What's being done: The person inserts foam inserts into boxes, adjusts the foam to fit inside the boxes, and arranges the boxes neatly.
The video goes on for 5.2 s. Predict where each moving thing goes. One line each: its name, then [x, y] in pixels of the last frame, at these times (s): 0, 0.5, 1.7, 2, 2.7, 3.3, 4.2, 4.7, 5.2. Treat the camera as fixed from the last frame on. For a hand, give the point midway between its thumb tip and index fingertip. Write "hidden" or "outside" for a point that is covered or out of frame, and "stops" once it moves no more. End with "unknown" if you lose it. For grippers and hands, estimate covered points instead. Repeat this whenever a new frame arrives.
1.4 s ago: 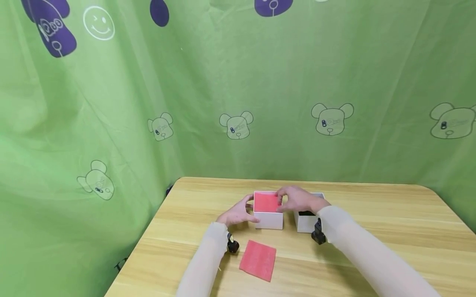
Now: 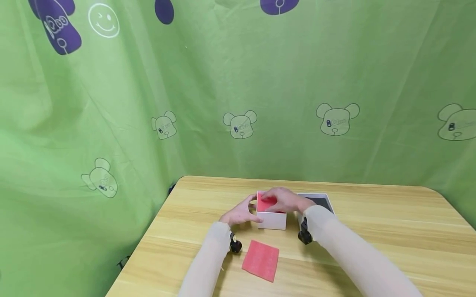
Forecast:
red foam square: [261, 261] [261, 261] [261, 261] [261, 261] [260, 260] [261, 260] [277, 220] [275, 205] [272, 202]
right hand: [274, 204] [287, 204] [288, 236] [280, 251] [274, 259] [273, 257] [290, 218] [288, 202] [285, 200]

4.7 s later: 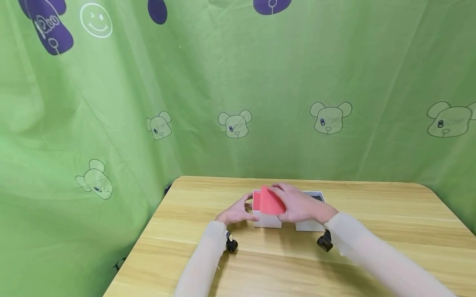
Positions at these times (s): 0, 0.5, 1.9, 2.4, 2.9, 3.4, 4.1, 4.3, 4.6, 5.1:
right hand: [283, 200] [281, 199] [271, 198] [271, 199] [270, 199] [268, 200] [273, 200] [274, 201] [278, 200] [283, 200]

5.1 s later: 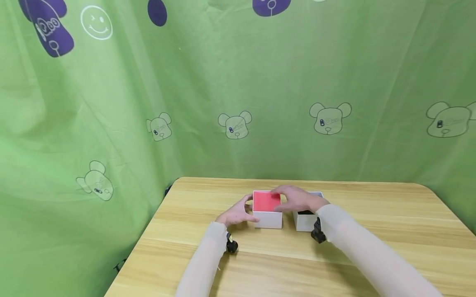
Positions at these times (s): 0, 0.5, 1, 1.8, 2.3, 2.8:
right hand: [283, 200] [285, 200] [287, 203] [287, 205] [283, 203] [273, 202]

